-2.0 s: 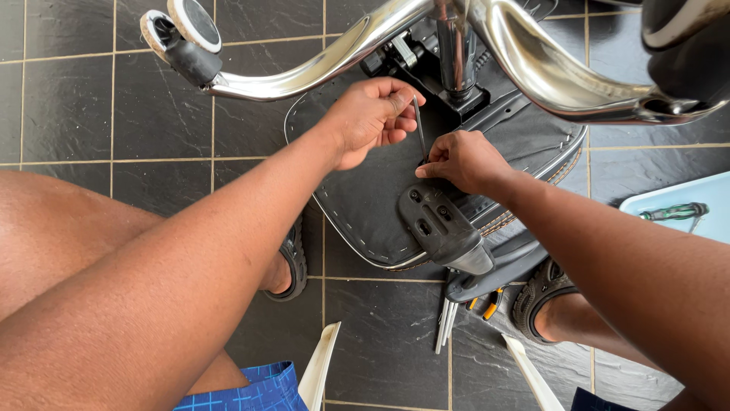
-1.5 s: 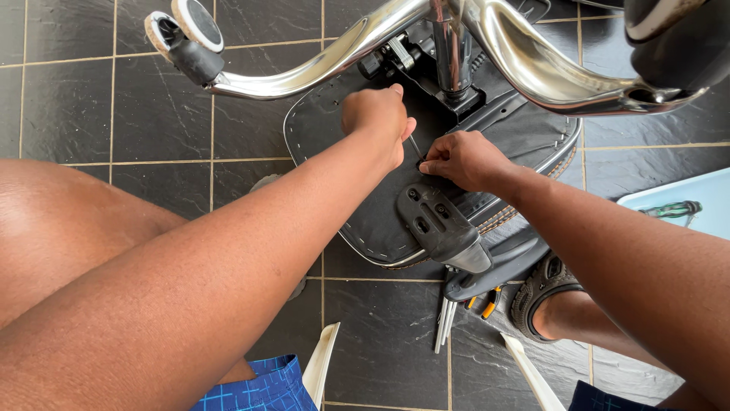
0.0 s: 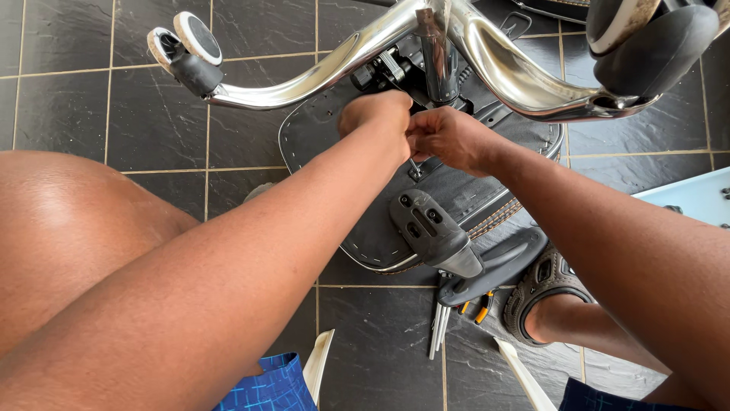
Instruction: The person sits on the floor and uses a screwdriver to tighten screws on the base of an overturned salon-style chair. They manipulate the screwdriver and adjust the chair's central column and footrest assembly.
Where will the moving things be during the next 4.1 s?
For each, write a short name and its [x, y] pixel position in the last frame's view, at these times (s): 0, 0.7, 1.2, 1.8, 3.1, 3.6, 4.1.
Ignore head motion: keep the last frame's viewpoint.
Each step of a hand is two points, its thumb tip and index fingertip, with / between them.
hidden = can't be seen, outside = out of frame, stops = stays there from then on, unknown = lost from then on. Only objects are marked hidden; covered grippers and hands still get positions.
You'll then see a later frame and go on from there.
silver L-shaped hex key: [412, 163] [422, 151] [425, 162] stops
left hand: [405, 95]/[389, 111] [432, 115]/[407, 110] [427, 110]/[406, 127] [421, 133]/[435, 136] [442, 96]/[428, 104] [436, 94]/[430, 109] [421, 98]/[417, 121]
right hand: [401, 142]/[395, 143] [413, 145]/[417, 145] [423, 156]/[424, 156] [424, 167]/[423, 164] [426, 180]/[429, 175] [422, 179]/[441, 183] [422, 175]/[441, 179]

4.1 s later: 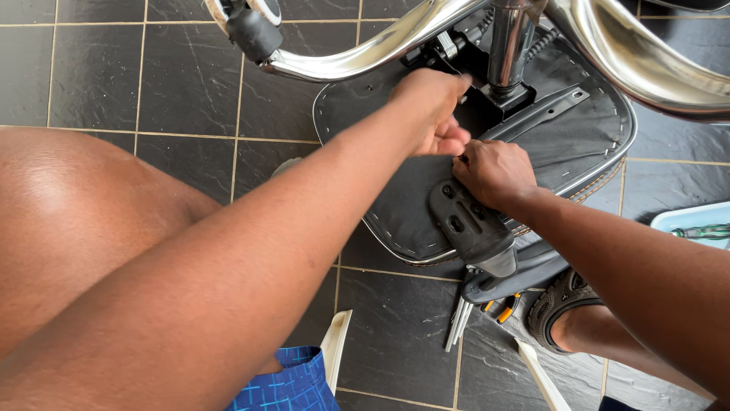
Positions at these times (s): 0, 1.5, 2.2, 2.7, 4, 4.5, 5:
silver L-shaped hex key: [457, 152] [464, 120] [463, 124] hidden [453, 139] [453, 123] [452, 137]
left hand: [465, 78]/[456, 103] [489, 112]/[479, 112] [480, 101]/[485, 102] [464, 69]/[462, 90] [460, 79]/[454, 90] [457, 88]/[470, 89] [458, 84]/[459, 85]
right hand: [454, 162]/[474, 168] [445, 163]/[467, 164] [446, 165]/[468, 157] [446, 161]/[457, 152] [447, 162]/[459, 154] [447, 166]/[462, 155] [461, 106]/[449, 105]

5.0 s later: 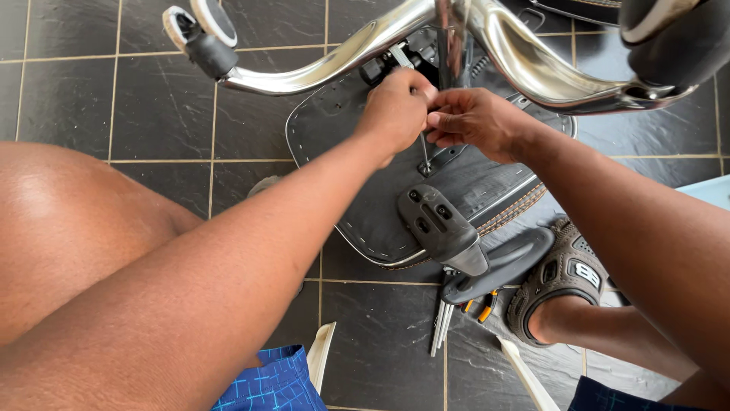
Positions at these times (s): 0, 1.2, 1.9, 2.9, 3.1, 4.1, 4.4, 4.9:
silver L-shaped hex key: [423, 143] hidden [428, 143] [434, 128] [436, 122] [473, 223] [470, 215] [439, 211]
left hand: [425, 93]/[426, 93] [431, 93]/[430, 97] [445, 82]/[424, 105] [433, 65]/[427, 84] [429, 78]/[425, 102] [441, 165]/[436, 176] [453, 176]/[451, 174] [446, 186]/[445, 185]
right hand: [429, 113]/[418, 112] [428, 149]/[430, 140] [431, 177]/[439, 158] [422, 146]/[431, 141] [416, 129]/[417, 137] [485, 172]/[480, 161] [468, 169]/[464, 164] [437, 168]/[440, 163]

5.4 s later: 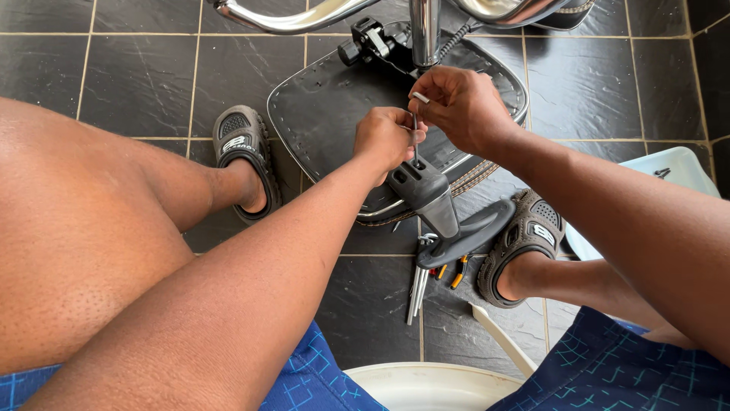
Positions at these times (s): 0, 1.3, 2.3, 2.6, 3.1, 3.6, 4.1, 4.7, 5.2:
silver L-shaped hex key: [415, 131] hidden hidden hidden [394, 111] stops
green and black screwdriver: [611, 187] [611, 187] [611, 187] [611, 187] [611, 187] [611, 187] [630, 132] [615, 139] [623, 123]
left hand: [423, 131]/[424, 133] [420, 70]/[438, 91] [421, 77]/[436, 91] [422, 76]/[429, 79] [500, 82]/[478, 83] [568, 102]/[556, 143] [569, 104]/[560, 147] [561, 113]/[546, 156] [575, 108]/[553, 135]
right hand: [412, 103]/[417, 102] [429, 85]/[424, 96] [424, 85]/[427, 94] [428, 76]/[415, 89] [539, 90]/[510, 102] [619, 158]/[585, 156] [595, 146]/[620, 132] [568, 156]/[587, 144] [589, 131]/[619, 122]

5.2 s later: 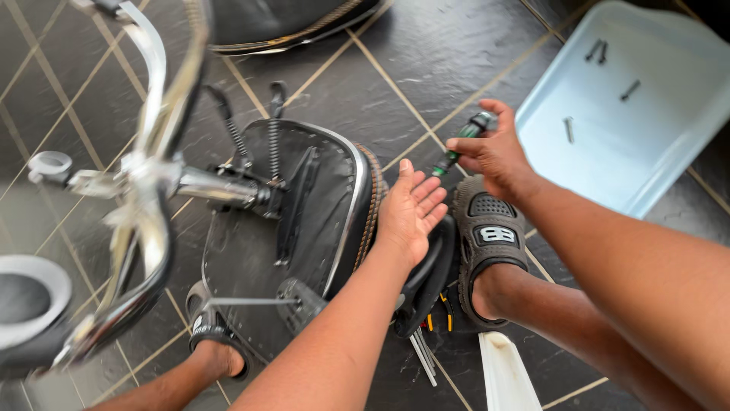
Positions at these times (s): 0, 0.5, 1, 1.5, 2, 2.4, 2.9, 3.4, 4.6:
silver L-shaped hex key: [245, 301] [245, 301] [245, 301] [250, 369] [244, 376] [247, 349] [226, 372] [258, 338] [205, 402]
green and black screwdriver: [463, 142] [362, 275] outside outside outside outside outside [163, 357] outside
left hand: [402, 166]/[423, 177] [344, 245]/[352, 235] [212, 322]/[200, 314] [221, 354]/[229, 338] [207, 363]/[215, 347] [215, 342]/[219, 324] [189, 351]/[200, 349] [198, 364]/[204, 350] outside/[173, 366]
right hand: [454, 148]/[483, 109] [378, 244]/[403, 223] [287, 359]/[291, 320] [240, 409]/[236, 369] outside/[229, 376] [216, 364]/[240, 343] [219, 298]/[243, 291] [197, 250]/[222, 255] outside/[145, 390]

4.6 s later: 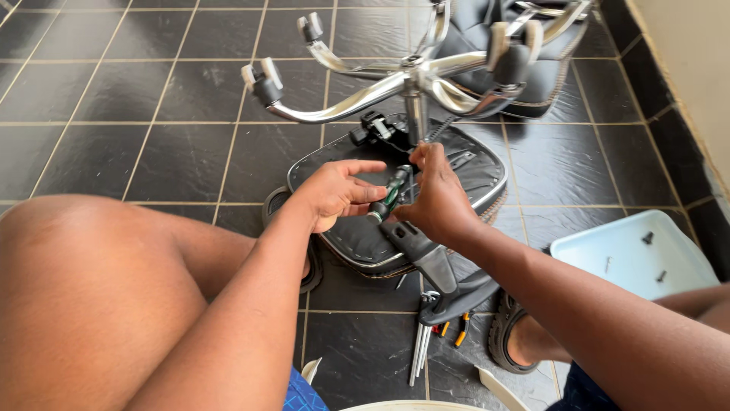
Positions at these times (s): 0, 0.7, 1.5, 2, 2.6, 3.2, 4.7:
silver L-shaped hex key: [411, 194] [392, 192] [398, 198] [408, 200] [404, 197] hidden [400, 201]
green and black screwdriver: [390, 194] [425, 169] [403, 147] [398, 144] [360, 167] [391, 182] [382, 165]
left hand: [382, 191]/[382, 168] [386, 163]/[394, 159] [376, 187]/[389, 169] [373, 193]/[389, 168] [359, 178]/[351, 150] [397, 196]/[386, 208] [393, 185]/[368, 180]
right hand: [388, 218]/[418, 152] [454, 168]/[460, 166] [404, 163]/[407, 140] [387, 174]/[392, 150] [379, 179]/[371, 164] [388, 217]/[393, 222] [378, 147]/[372, 156]

